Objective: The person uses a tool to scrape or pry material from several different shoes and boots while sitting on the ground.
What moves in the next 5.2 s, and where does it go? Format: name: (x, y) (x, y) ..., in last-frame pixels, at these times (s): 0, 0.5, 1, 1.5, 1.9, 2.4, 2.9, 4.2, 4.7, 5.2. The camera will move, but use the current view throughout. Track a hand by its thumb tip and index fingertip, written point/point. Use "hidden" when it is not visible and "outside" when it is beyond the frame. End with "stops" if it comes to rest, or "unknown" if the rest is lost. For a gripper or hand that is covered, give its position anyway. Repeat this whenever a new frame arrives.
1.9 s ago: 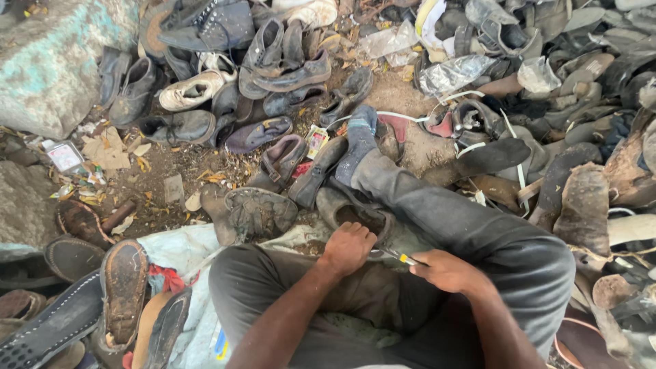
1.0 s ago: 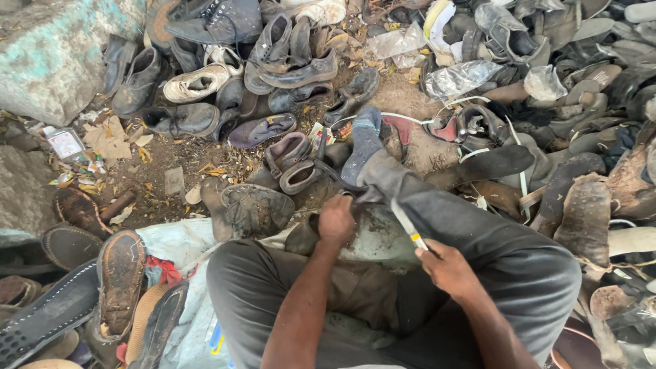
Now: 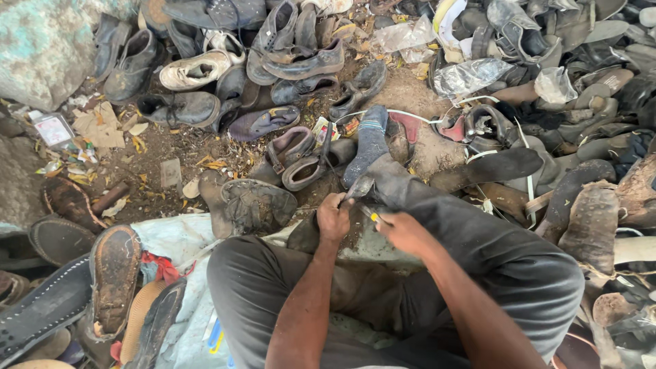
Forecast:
knife with yellow band: (372, 215) (360, 223) (349, 227) (351, 248) (353, 255) (362, 227) (362, 243) (363, 287) (382, 266) (348, 214)
dark strap shoe with brown sole: (322, 217) (322, 217) (317, 214) (313, 212) (327, 205) (341, 202) (340, 203) (352, 217) (341, 217) (337, 210)
left hand: (352, 200)/(347, 196) (343, 198)/(340, 200) (332, 194)/(333, 196) (321, 193)/(321, 191) (325, 230)/(315, 223) (348, 226)/(339, 222) (345, 217)/(339, 217) (344, 212)/(347, 213) (332, 212)/(328, 212) (337, 218)/(325, 226)
right hand: (376, 225)/(378, 225) (362, 236)/(366, 234) (351, 240)/(354, 233) (353, 262)/(356, 251) (357, 269)/(358, 255) (368, 240)/(365, 233) (368, 257)/(365, 247) (365, 307)/(366, 296) (380, 284)/(387, 264) (356, 237)/(352, 211)

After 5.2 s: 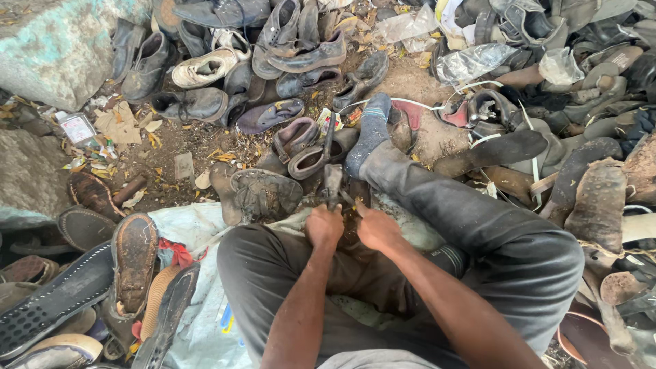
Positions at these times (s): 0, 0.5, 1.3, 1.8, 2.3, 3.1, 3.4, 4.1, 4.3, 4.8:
knife with yellow band: (354, 203) (352, 218) (361, 248) (359, 249) (387, 266) (406, 220) (413, 219) (417, 215) (402, 216) (407, 215)
dark strap shoe with brown sole: (343, 200) (344, 200) (339, 217) (343, 223) (330, 237) (339, 209) (332, 203) (349, 221) (323, 199) (398, 142)
left hand: (343, 208)/(332, 215) (335, 214)/(327, 219) (318, 230)/(313, 240) (329, 246)/(324, 248) (315, 272)/(311, 276) (345, 201)/(336, 181) (311, 192)/(311, 177) (395, 177)/(361, 159) (346, 235)/(312, 204) (388, 181)/(387, 160)
right hand: (362, 224)/(358, 199) (360, 235)/(352, 220) (374, 261)/(363, 242) (384, 269)/(368, 248) (407, 289)/(389, 256) (413, 241)/(411, 217) (418, 242)/(417, 219) (421, 236)/(420, 213) (408, 238)/(408, 215) (413, 238)/(413, 218)

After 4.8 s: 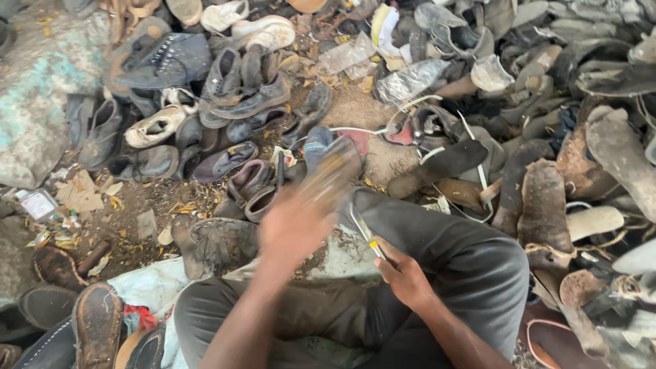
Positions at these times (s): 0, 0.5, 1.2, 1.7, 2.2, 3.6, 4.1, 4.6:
knife with yellow band: (370, 240) (373, 239) (362, 241) (382, 239) (380, 240) (327, 237) (327, 243) (325, 258)
dark strap shoe with brown sole: (328, 179) (390, 149) hidden hidden hidden hidden hidden hidden
dark strap shoe with pale lining: (273, 197) (273, 197) (273, 197) (287, 187) (300, 226) (312, 232) (306, 234) (302, 232)
left hand: (333, 215)/(330, 193) (401, 174)/(384, 156) (171, 287)/(154, 279) (289, 199)/(285, 197) (306, 242)/(306, 242) (314, 241)/(311, 239) (311, 234)/(307, 236) (311, 233)/(305, 233)
right hand: (378, 263)/(377, 241) (377, 258)/(378, 237) (371, 262)/(370, 237) (389, 262)/(392, 239) (386, 263)/(389, 237) (348, 259)/(343, 241) (333, 255)/(329, 252) (327, 270)/(327, 262)

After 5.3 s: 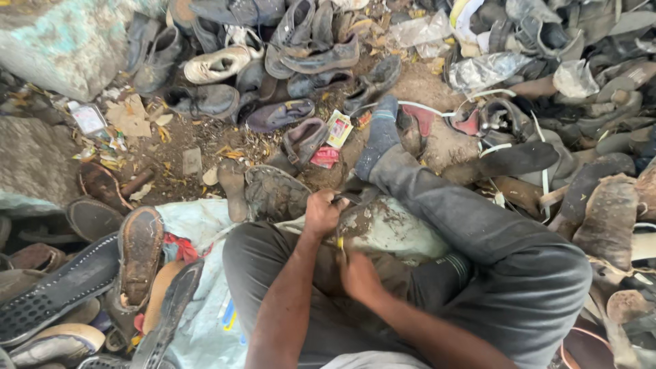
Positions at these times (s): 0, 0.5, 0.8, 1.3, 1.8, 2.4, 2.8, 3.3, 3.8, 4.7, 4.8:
knife with yellow band: (340, 242) (345, 263) (368, 249) (373, 226) (362, 228) (356, 231) (348, 231) (379, 241) (381, 220) stops
dark strap shoe with pale lining: (342, 203) (343, 206) (350, 183) (348, 184) (345, 186) (349, 189) (348, 186) (352, 189) (331, 195) (338, 210) (337, 211)
left hand: (348, 201)/(341, 196) (330, 219)/(329, 216) (364, 199)/(363, 196) (368, 197)/(359, 196) (359, 193)/(358, 199) (348, 187)/(350, 191) (351, 180)/(354, 184) (360, 219)/(361, 213) (361, 194)/(358, 191) (363, 190)/(361, 186) (364, 188)/(361, 186)
right hand: (338, 256)/(340, 254) (348, 276)/(348, 259) (366, 258)/(366, 249) (375, 235)/(376, 230) (364, 243)/(363, 234) (352, 245)/(354, 240) (345, 236)/(341, 231) (379, 258)/(375, 252) (383, 234)/(384, 224) (384, 232)/(384, 219) (382, 228)/(382, 218)

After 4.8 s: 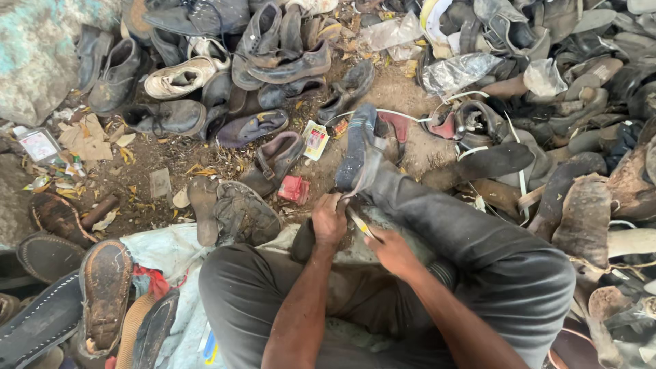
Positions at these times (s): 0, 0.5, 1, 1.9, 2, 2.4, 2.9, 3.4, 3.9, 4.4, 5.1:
knife with yellow band: (362, 225) (349, 225) (351, 232) (349, 249) (351, 248) (350, 226) (352, 250) (352, 258) (340, 260) (330, 209) (351, 247)
dark strap shoe with pale lining: (319, 223) (320, 218) (313, 208) (324, 198) (325, 203) (325, 192) (327, 194) (340, 207) (332, 216) (320, 205) (323, 220)
left hand: (344, 198)/(342, 197) (337, 198)/(331, 197) (326, 196)/(325, 201) (325, 239)/(319, 229) (333, 232)/(325, 227) (339, 212)/(335, 216) (340, 209)/(335, 213) (338, 204)/(341, 210) (310, 201)/(317, 213) (313, 221)/(306, 219) (314, 235)/(304, 240)
right hand: (366, 238)/(365, 227) (355, 241)/(355, 227) (356, 248)/(354, 235) (354, 264)/(353, 248) (355, 261)/(355, 245) (356, 238)/(355, 228) (359, 263)/(357, 257) (350, 275)/(352, 265) (340, 277)/(344, 258) (349, 231)/(338, 208) (371, 260)/(355, 247)

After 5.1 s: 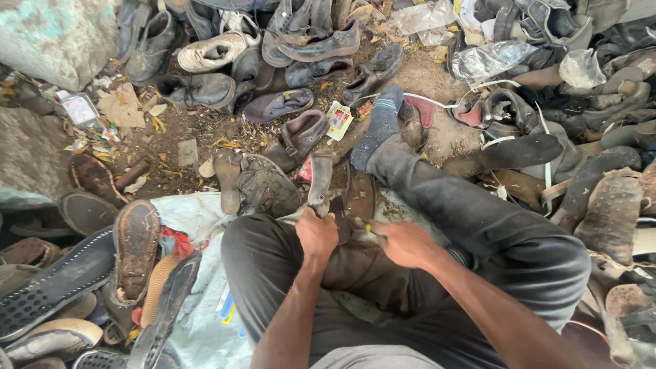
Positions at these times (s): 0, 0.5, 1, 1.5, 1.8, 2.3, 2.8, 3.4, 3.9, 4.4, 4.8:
knife with yellow band: (367, 228) (380, 251) (381, 232) (375, 230) (372, 220) (372, 232) (377, 209) (384, 204) (379, 210) (389, 195) (391, 201)
dark strap shoe with pale lining: (340, 200) (336, 211) (332, 190) (328, 186) (327, 184) (373, 144) (335, 194) (182, 189) hidden hidden hidden
dusty olive lace-up boot: (266, 187) (266, 187) (266, 187) (266, 187) (266, 187) (266, 187) (266, 187) (266, 187) (269, 187) (328, 165) (324, 178)
left hand: (331, 214)/(320, 218) (323, 238)/(316, 240) (344, 194)/(324, 191) (349, 225)/(331, 193) (325, 204)/(324, 194) (424, 174)/(395, 123) (339, 194)/(318, 187) (185, 246)/(169, 225) (267, 174)/(240, 172) (329, 169)/(331, 162) (348, 175)/(345, 175)
right hand: (386, 242)/(370, 228) (394, 261)/(389, 252) (393, 244)/(389, 235) (384, 243)/(379, 228) (384, 237)/(379, 219) (375, 238)/(370, 227) (386, 228)/(385, 216) (391, 223)/(392, 205) (386, 226)/(386, 209) (394, 214)/(396, 199) (397, 221)/(400, 202)

